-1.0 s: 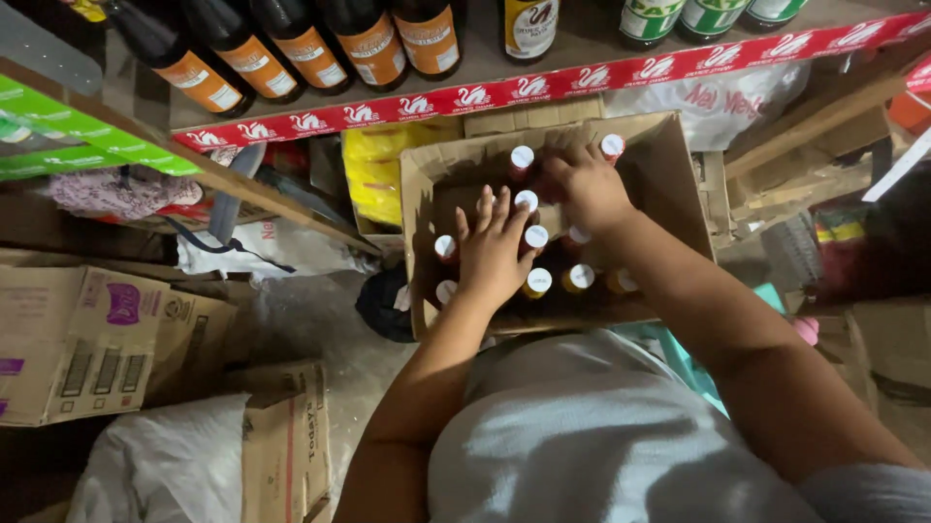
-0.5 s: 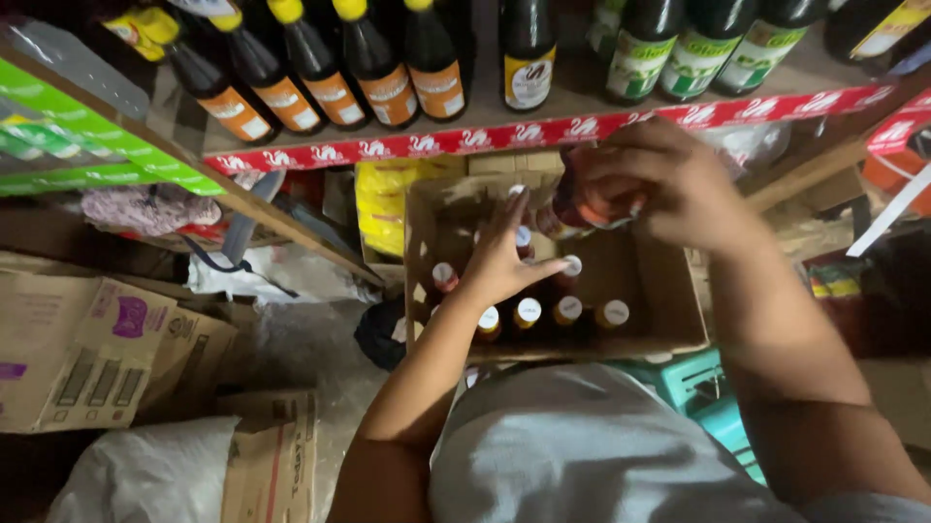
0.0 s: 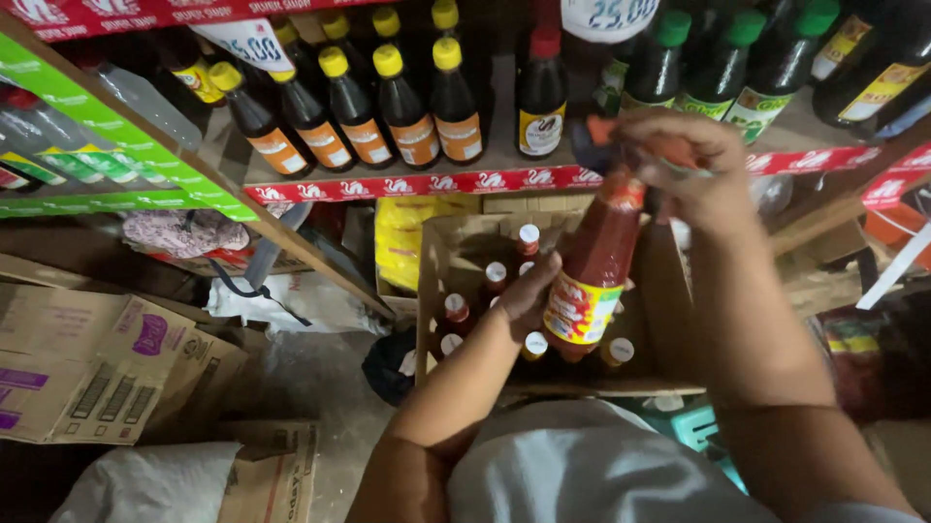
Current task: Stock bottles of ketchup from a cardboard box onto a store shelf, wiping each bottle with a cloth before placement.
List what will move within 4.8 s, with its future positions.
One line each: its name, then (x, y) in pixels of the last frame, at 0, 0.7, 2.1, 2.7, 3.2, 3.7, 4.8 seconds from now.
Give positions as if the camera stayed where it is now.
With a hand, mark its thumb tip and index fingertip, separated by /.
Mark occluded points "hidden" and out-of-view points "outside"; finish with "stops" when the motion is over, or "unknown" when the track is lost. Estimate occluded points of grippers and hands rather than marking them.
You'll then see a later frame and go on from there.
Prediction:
red Papa ketchup bottle: (596, 266) (529, 207) (567, 220) (537, 261) (532, 251) (502, 214) outside
dark blue and orange cloth: (640, 150) (530, 292) (613, 192) (575, 251) (559, 312) (567, 213) outside
left hand: (554, 262)/(615, 245) (511, 225)/(543, 221) (527, 251)/(563, 234) (524, 224)/(538, 195) (565, 262)/(523, 212) (526, 270)/(467, 205) outside
right hand: (637, 169)/(633, 132) (556, 324)/(537, 282) (590, 210)/(584, 182) (559, 298)/(536, 245) (560, 249)/(526, 251) (543, 214)/(525, 212) outside

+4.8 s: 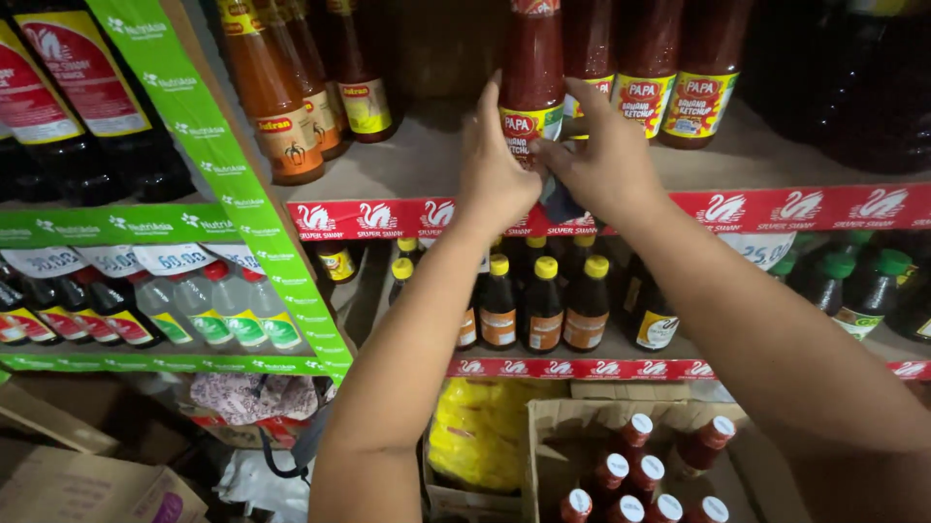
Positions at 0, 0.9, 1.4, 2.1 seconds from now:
red Papa ketchup bottle: (531, 81) (535, 68) (541, 101) hidden
dark blue and orange cloth: (561, 198) (541, 169) (575, 230) (796, 461)
left hand: (537, 147)/(489, 71) (536, 141)/(493, 54) (554, 161)/(507, 76) outside/(682, 477)
right hand: (534, 145)/(568, 74) (548, 136)/(559, 131) (566, 214)/(578, 193) (843, 458)/(812, 436)

